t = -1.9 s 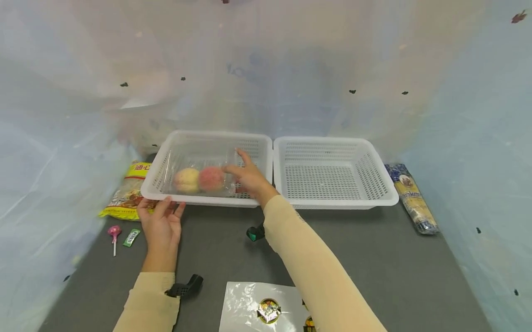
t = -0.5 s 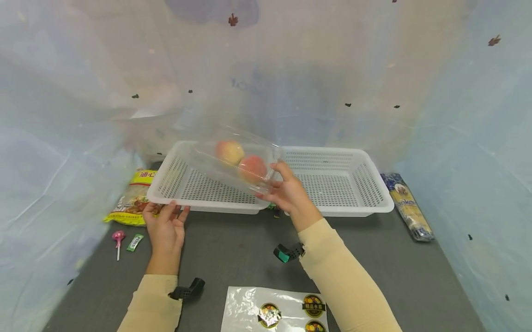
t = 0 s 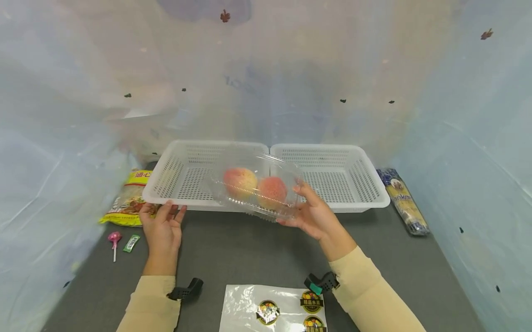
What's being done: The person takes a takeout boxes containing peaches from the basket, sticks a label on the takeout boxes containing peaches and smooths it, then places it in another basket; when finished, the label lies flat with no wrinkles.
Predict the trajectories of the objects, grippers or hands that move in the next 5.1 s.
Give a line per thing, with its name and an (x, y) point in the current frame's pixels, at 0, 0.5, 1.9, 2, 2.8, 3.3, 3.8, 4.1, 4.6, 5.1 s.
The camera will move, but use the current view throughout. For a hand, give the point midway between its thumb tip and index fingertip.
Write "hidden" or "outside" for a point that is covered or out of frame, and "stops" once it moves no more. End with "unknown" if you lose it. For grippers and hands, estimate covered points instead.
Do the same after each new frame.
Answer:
clear plastic takeout box with two peaches: (255, 185) (276, 233) (294, 241) stops
white label backing sheet: (273, 311) (273, 311) (275, 310) (275, 311) (275, 315) (283, 320) (286, 248) (279, 226) (283, 221) (284, 223)
round black and gold label: (268, 312) (268, 312) (268, 312) (268, 312) (269, 315) (279, 321) (279, 251) (272, 228) (279, 222) (281, 223)
left hand: (156, 200) (163, 207) (227, 282) (229, 287) (233, 303) (245, 312) (236, 251) (233, 228) (242, 222) (246, 222)
right hand: (290, 183) (312, 227) (326, 237) (328, 237) (345, 234) (355, 227) (361, 211) (358, 206) (307, 219) (285, 221)

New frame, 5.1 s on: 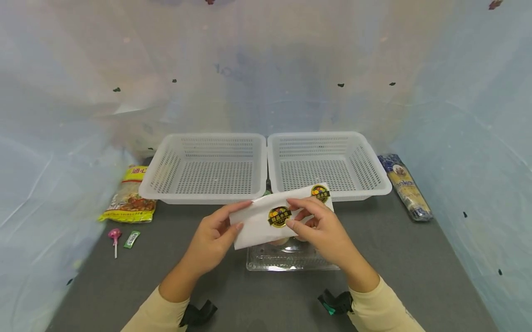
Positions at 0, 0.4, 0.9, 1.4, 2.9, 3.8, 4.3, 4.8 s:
white label backing sheet: (283, 217) (282, 219) (281, 220) (281, 227) (286, 297) stops
round black and gold label: (279, 217) (278, 220) (277, 222) (282, 230) (307, 218) (294, 226) stops
left hand: (243, 216) (244, 216) (243, 217) (241, 223) (234, 262) (282, 231) stops
right hand: (284, 214) (281, 219) (282, 220) (289, 225) (313, 218) (296, 225) (292, 226) (292, 227)

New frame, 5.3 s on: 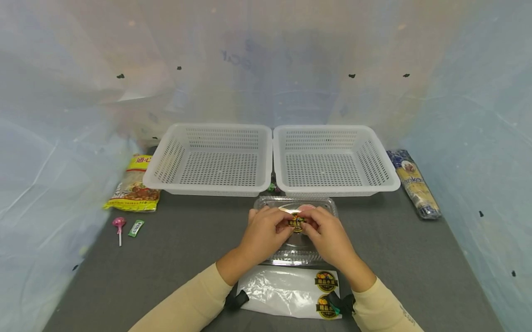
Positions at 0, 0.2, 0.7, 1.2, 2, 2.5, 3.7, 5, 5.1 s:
left hand: (291, 225) (290, 226) (289, 228) (293, 231) (292, 238) (291, 246) (291, 249) (241, 213) (243, 215)
right hand: (297, 221) (296, 222) (299, 224) (298, 225) (300, 234) (299, 230) (303, 238) (385, 194) (388, 195)

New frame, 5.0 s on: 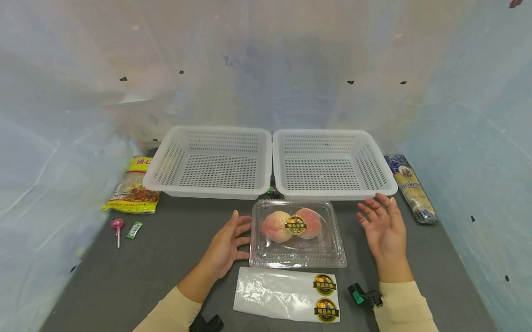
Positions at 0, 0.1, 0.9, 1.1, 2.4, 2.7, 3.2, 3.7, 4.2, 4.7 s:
clear plastic takeout box with two peaches: (297, 233) (297, 233) (297, 233) (298, 233) (300, 240) (302, 235) (304, 203) (306, 173) (313, 163) (324, 165)
round black and gold label: (296, 225) (296, 225) (296, 224) (298, 224) (298, 231) (300, 225) (302, 193) (304, 164) (312, 152) (325, 156)
left hand: (240, 216) (242, 217) (254, 225) (255, 226) (257, 232) (257, 224) (259, 194) (262, 167) (272, 153) (288, 152)
right hand: (383, 198) (386, 198) (382, 194) (380, 193) (375, 192) stops

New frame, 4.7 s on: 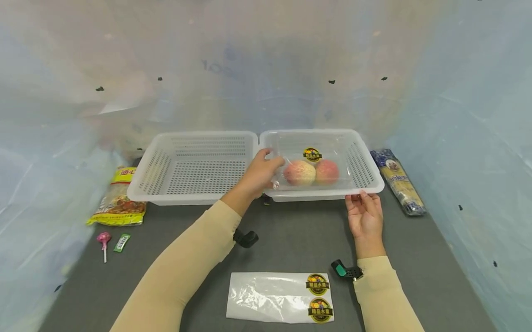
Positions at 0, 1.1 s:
left hand: (275, 153) (286, 158)

